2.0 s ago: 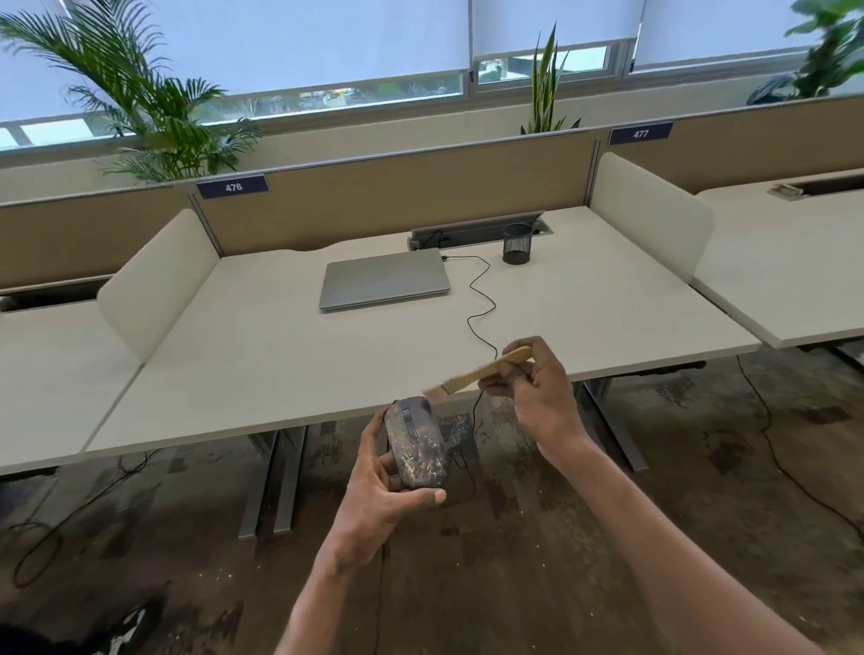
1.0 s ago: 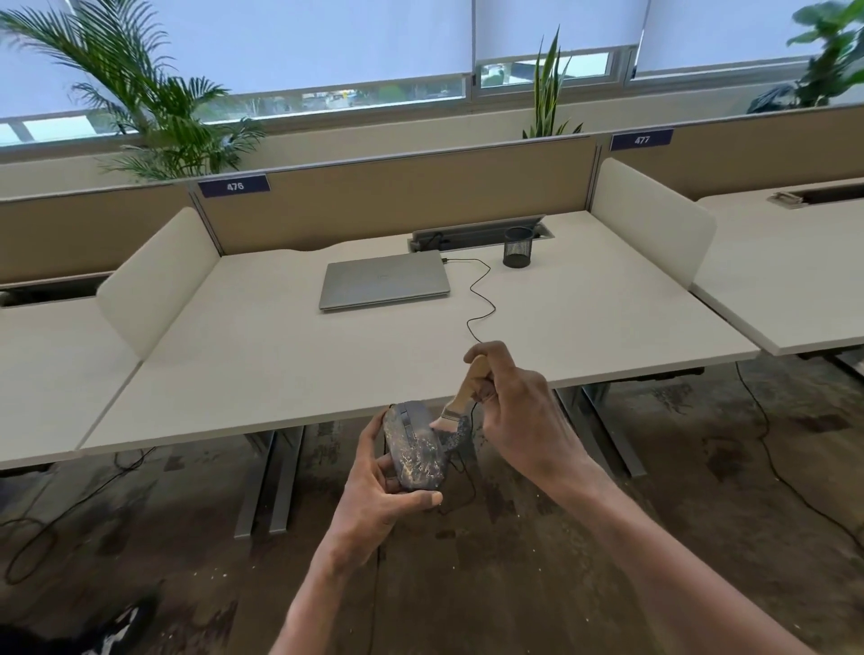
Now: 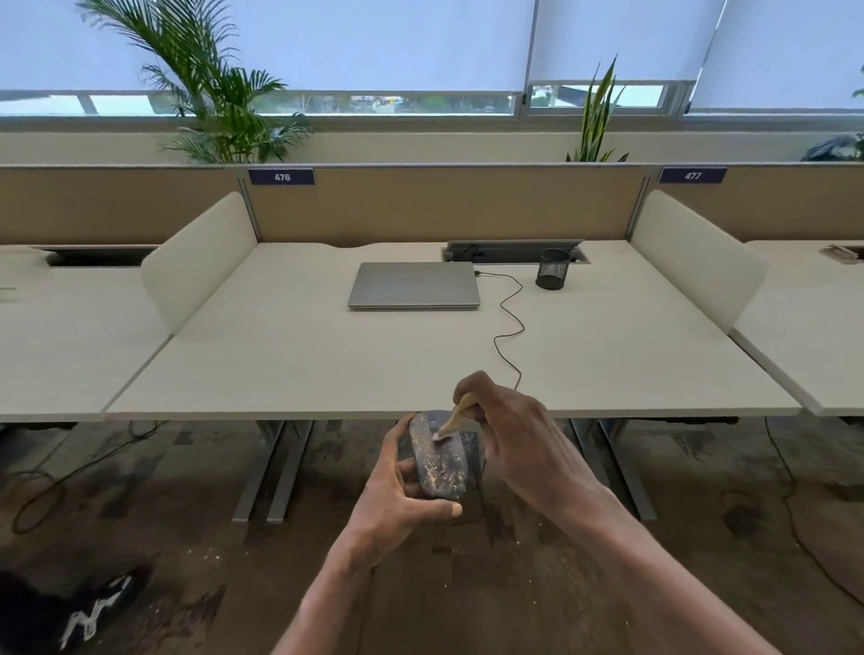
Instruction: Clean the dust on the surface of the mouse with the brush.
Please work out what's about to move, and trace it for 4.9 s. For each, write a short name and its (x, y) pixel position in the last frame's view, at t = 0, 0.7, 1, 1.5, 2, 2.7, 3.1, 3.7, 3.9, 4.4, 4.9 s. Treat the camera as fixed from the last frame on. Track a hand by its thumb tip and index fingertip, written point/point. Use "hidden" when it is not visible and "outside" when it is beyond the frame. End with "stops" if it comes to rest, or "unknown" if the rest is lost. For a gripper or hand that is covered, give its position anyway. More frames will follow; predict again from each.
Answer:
dusty gray computer mouse: (440, 455) (438, 449) (433, 448) (436, 446) (431, 446) (432, 446) (431, 442) (441, 447) (437, 448) (434, 443) (425, 438)
small wooden-handled brush: (456, 417) (475, 405) (478, 407) (488, 408) (490, 414) (512, 409) (513, 418) (484, 415) (482, 415) (477, 419) (485, 412)
left hand: (459, 516)/(417, 418) (464, 510)/(420, 418) (458, 508)/(417, 416) (462, 509)/(418, 414) (455, 513)/(414, 414) (454, 512)/(415, 415) (458, 511)/(416, 412) (467, 511)/(422, 417) (465, 508)/(417, 417) (466, 502)/(413, 410) (450, 496)/(404, 409)
right hand: (476, 417)/(460, 399) (496, 405)/(486, 387) (502, 404)/(493, 385) (514, 408)/(505, 387) (528, 418)/(516, 394) (542, 407)/(543, 398) (545, 417)/(543, 406) (504, 418)/(496, 393) (503, 421)/(492, 391) (501, 422)/(488, 398) (509, 409)/(500, 389)

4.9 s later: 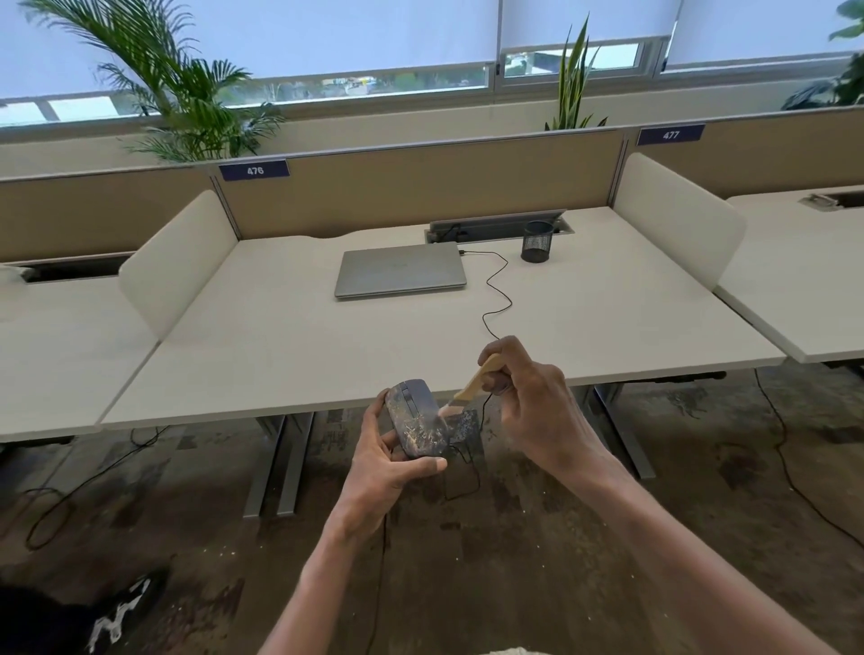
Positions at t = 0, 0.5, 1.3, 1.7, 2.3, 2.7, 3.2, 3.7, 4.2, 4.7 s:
small wooden-handled brush: (471, 388) (471, 385) (437, 404) (447, 406) (461, 397) (465, 387) (448, 373) (433, 374) (441, 378) (446, 379)
right hand: (494, 383)/(483, 363) (496, 378)/(484, 361) (459, 403)/(440, 389) (472, 402)/(451, 385) (485, 394)/(473, 376) (490, 383)/(480, 366) (465, 367)/(457, 351) (453, 371)/(439, 350) (463, 378)/(446, 357) (470, 379)/(453, 361)

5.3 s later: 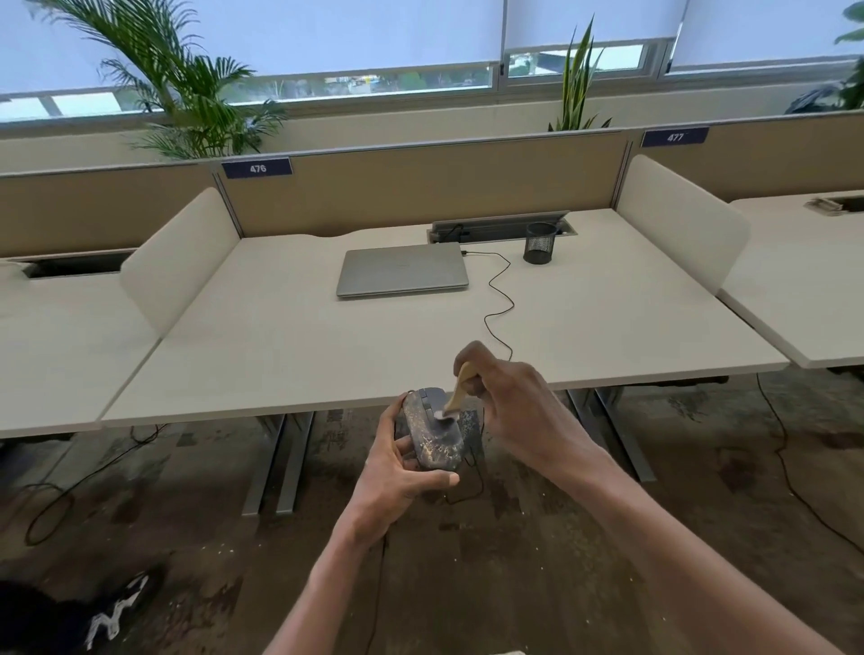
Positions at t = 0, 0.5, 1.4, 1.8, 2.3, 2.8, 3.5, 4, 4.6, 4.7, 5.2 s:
dusty gray computer mouse: (435, 429) (439, 431) (449, 437) stops
small wooden-handled brush: (458, 392) (465, 378) (440, 361) (442, 361) (452, 354) (459, 363) (464, 360) (466, 375) (470, 354) (469, 359) (478, 375)
right hand: (482, 386)/(463, 369) (491, 362)/(471, 348) (463, 338)/(439, 330) (466, 341)/(443, 332) (482, 341)/(457, 331) (494, 351)/(466, 340) (476, 339)/(474, 307) (474, 347)/(479, 322) (478, 331)/(488, 309) (476, 335)/(486, 315) (488, 347)/(497, 326)

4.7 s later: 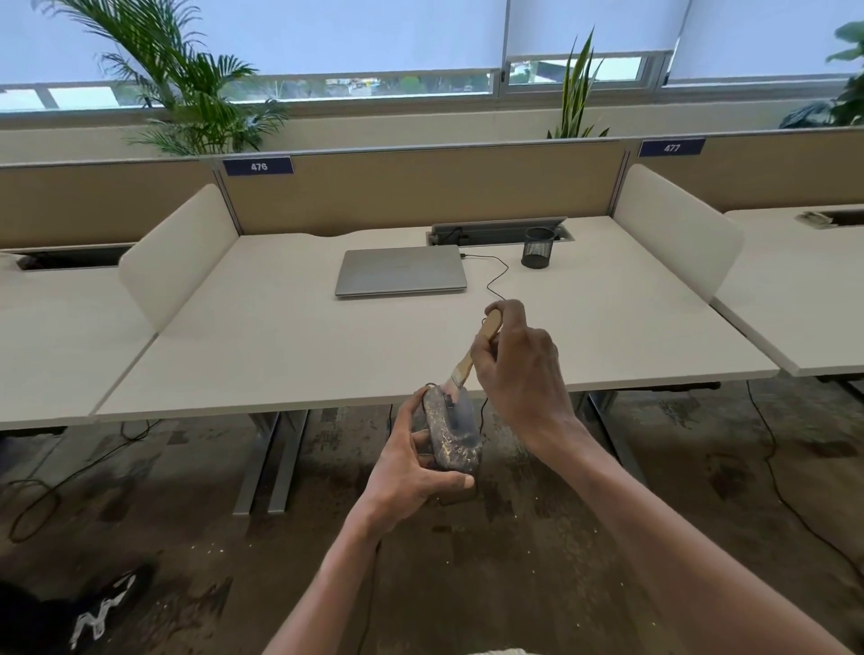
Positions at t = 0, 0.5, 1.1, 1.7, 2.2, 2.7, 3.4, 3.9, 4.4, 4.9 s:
dusty gray computer mouse: (452, 429) (449, 431) (456, 424) (447, 422) (451, 418) (452, 418) (449, 426) (443, 420) stops
small wooden-handled brush: (470, 358) (479, 374) (479, 353) (491, 368) (508, 366) (512, 368) (493, 398) stops
right hand: (477, 334)/(488, 314) (489, 346)/(498, 326) (488, 340)/(489, 320) (529, 355)/(508, 348) (544, 360)/(531, 349) (544, 367)/(535, 356) (516, 391)/(506, 376) (516, 395)/(501, 383) stops

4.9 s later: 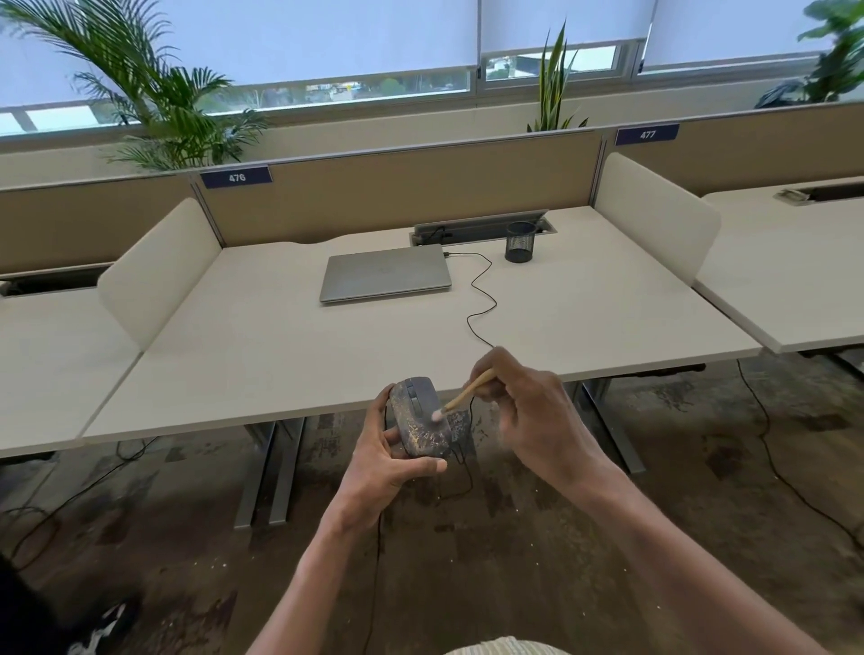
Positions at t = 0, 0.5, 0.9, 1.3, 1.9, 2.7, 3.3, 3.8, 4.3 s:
small wooden-handled brush: (464, 394) (478, 385) (486, 402) (492, 417) (488, 408) (483, 441) (480, 419) (477, 436) (486, 445)
right hand: (488, 394)/(475, 381) (515, 379)/(498, 367) (527, 399)/(512, 384) (525, 413)/(514, 398) (516, 408)/(512, 388) (498, 442)/(498, 424) (496, 420)/(499, 405) (487, 433)/(489, 401) (494, 447)/(496, 421)

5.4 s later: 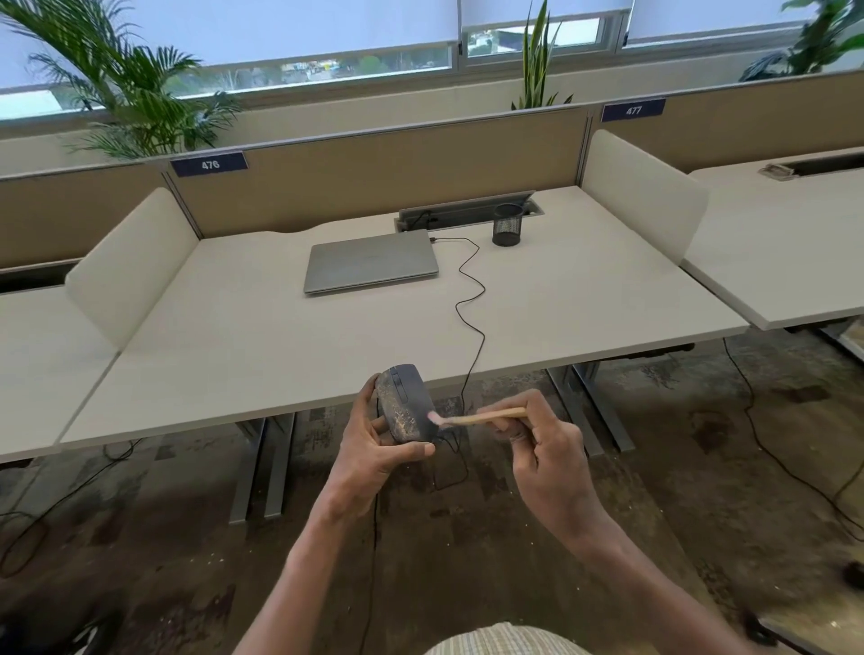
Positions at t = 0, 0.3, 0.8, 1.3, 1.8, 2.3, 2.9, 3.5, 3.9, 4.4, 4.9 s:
dusty gray computer mouse: (406, 404) (412, 401) (413, 406) (426, 406) (422, 406) (420, 407) (420, 409) (431, 420) (433, 422) (428, 416) (424, 406)
small wooden-handled brush: (478, 417) (484, 414) (495, 413) (492, 381) (483, 389) (474, 396) (469, 400) (463, 375) (471, 357) (498, 376) (506, 365)
left hand: (438, 462)/(387, 377) (442, 457)/(391, 370) (441, 466)/(390, 377) (457, 467)/(404, 373) (455, 461)/(401, 371) (452, 459)/(397, 373) (449, 463)/(396, 375) (450, 476)/(408, 386) (454, 480)/(413, 385) (449, 476)/(406, 383) (446, 466)/(403, 372)
right hand: (504, 425)/(497, 410) (512, 418)/(504, 402) (530, 414)/(514, 398) (531, 385)/(516, 369) (515, 389)/(498, 371) (502, 403)/(491, 387) (495, 407)/(479, 387) (495, 368)/(476, 358) (506, 349)/(484, 337) (535, 367)/(519, 359) (543, 364)/(530, 353)

